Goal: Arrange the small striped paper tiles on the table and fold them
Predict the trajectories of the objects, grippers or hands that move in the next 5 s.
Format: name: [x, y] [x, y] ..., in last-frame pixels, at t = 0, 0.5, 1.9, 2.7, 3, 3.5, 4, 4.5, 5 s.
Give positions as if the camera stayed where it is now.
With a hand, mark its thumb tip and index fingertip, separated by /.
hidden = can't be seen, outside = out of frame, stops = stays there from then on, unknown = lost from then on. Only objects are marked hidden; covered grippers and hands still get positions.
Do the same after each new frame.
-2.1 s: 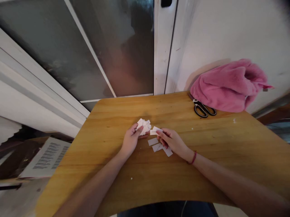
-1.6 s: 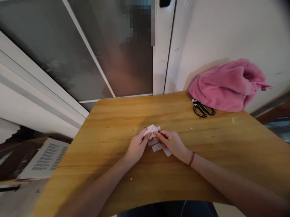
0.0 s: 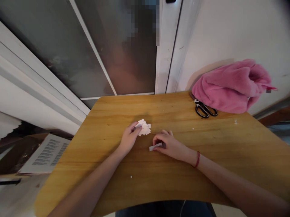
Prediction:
stack of small paper tiles: [144, 128] [153, 131] [147, 128] [148, 129] [153, 133] [155, 136] [155, 132] [154, 133] [156, 134]
small paper tile: [155, 146] [157, 134] hidden hidden hidden hidden hidden hidden hidden
small paper tile: [168, 151] [168, 151] [167, 149] [165, 146] [162, 135] hidden hidden hidden hidden
left hand: [143, 126]/[143, 128] [156, 135]/[156, 136] [148, 128]/[148, 129] [149, 128]/[149, 129] [156, 133]/[156, 133] [161, 138]/[161, 138] [154, 133]/[157, 133] [153, 136]/[154, 135] [153, 137]/[155, 134]
right hand: [154, 149]/[156, 146] [157, 134]/[163, 132] [165, 153]/[165, 148] [166, 151]/[166, 144] [158, 139]/[160, 131] [158, 140]/[151, 130] [157, 136]/[156, 133] [157, 136]/[157, 135] [157, 137]/[156, 132]

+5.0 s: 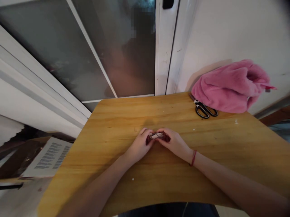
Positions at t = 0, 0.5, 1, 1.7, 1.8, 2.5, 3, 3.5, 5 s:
left hand: [154, 139]/[155, 136] [156, 140]/[159, 138] [157, 139]/[159, 139] [156, 141]/[160, 134] [156, 141]/[161, 133] [156, 141]/[160, 133] [156, 142]/[159, 136] [155, 142]/[156, 139] [152, 134]/[156, 134]
right hand: [158, 139]/[156, 133] [158, 135]/[159, 137] [160, 133]/[160, 136] [164, 133]/[161, 132] [165, 133]/[162, 132] [162, 133]/[160, 134] [162, 134]/[158, 133] [161, 142]/[154, 136] [160, 135]/[158, 134]

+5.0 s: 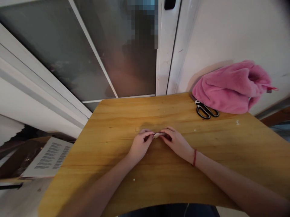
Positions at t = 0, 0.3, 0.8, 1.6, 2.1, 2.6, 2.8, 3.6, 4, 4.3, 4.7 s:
left hand: [153, 135]/[157, 135] [155, 139]/[159, 131] [157, 141]/[162, 131] [153, 139]/[158, 133] [159, 146]/[159, 129] [160, 146]/[162, 129] [160, 146]/[162, 129] [155, 140]/[150, 124] [158, 141]/[150, 126] [154, 139]/[152, 127] [154, 140]/[157, 132]

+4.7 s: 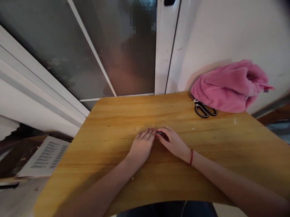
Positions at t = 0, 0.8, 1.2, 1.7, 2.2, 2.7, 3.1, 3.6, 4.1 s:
left hand: [153, 138]/[156, 130] [152, 139]/[156, 133] [152, 140]/[158, 132] [154, 139]/[157, 131] [153, 140]/[157, 131] [153, 139]/[157, 132] [152, 139]/[157, 134] [152, 140]/[157, 137] [152, 137]/[156, 135]
right hand: [158, 134]/[156, 135] [158, 132]/[158, 135] [164, 132]/[162, 133] [166, 134]/[161, 132] [166, 135]/[161, 127] [167, 138]/[160, 129] [166, 130]/[164, 124] [166, 130]/[162, 129] [168, 126]/[167, 121]

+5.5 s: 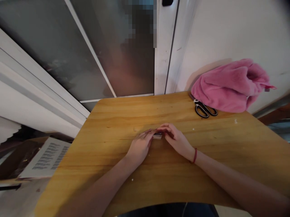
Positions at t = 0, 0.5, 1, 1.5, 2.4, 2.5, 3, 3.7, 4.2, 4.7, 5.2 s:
stack of small paper tiles: [158, 136] [158, 136] [157, 136] [156, 137] [157, 135] [157, 135] [157, 135] [156, 137] [156, 134] [156, 139] [158, 144]
left hand: [151, 138]/[156, 131] [151, 139]/[156, 133] [153, 137]/[156, 133] [152, 137]/[155, 133] [153, 139]/[155, 127] [152, 138]/[151, 124] [154, 139]/[155, 126] [156, 141]/[156, 134] [155, 138]/[155, 130] [155, 143]/[158, 132] [157, 145]/[161, 138]
right hand: [165, 135]/[161, 128] [167, 132]/[163, 128] [165, 144]/[154, 131] [164, 140]/[155, 133] [161, 138]/[156, 134] [161, 137]/[156, 134] [161, 136]/[156, 134] [158, 140]/[156, 135] [159, 138]/[156, 130] [158, 142]/[156, 137] [157, 142]/[159, 140]

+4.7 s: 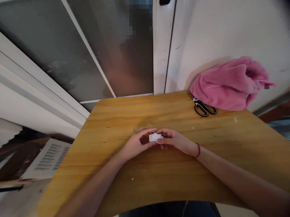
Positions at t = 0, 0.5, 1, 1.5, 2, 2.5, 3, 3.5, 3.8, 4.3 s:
stack of small paper tiles: [156, 138] [157, 143] [156, 137] [157, 136] [161, 127] [158, 133] [157, 133] [161, 128] [163, 125] [160, 129]
small paper tile: hidden hidden hidden [153, 130] [152, 130] [154, 138] stops
small paper tile: hidden hidden hidden hidden hidden hidden hidden [150, 129] [152, 131] [154, 137]
left hand: [155, 143]/[157, 131] [156, 144]/[161, 137] [154, 139]/[156, 134] [150, 134]/[151, 129] [149, 133]/[149, 130] [154, 139]/[153, 129] [153, 137]/[153, 131] [148, 133]/[148, 128] [149, 134]/[149, 130] [153, 138]/[152, 129]
right hand: [158, 141]/[155, 136] [157, 142]/[158, 140] [158, 143]/[157, 133] [158, 140]/[158, 133] [162, 131]/[163, 126] [158, 137]/[159, 131] [158, 137]/[157, 131] [161, 132]/[161, 126] [164, 128]/[164, 123] [160, 134]/[160, 127]

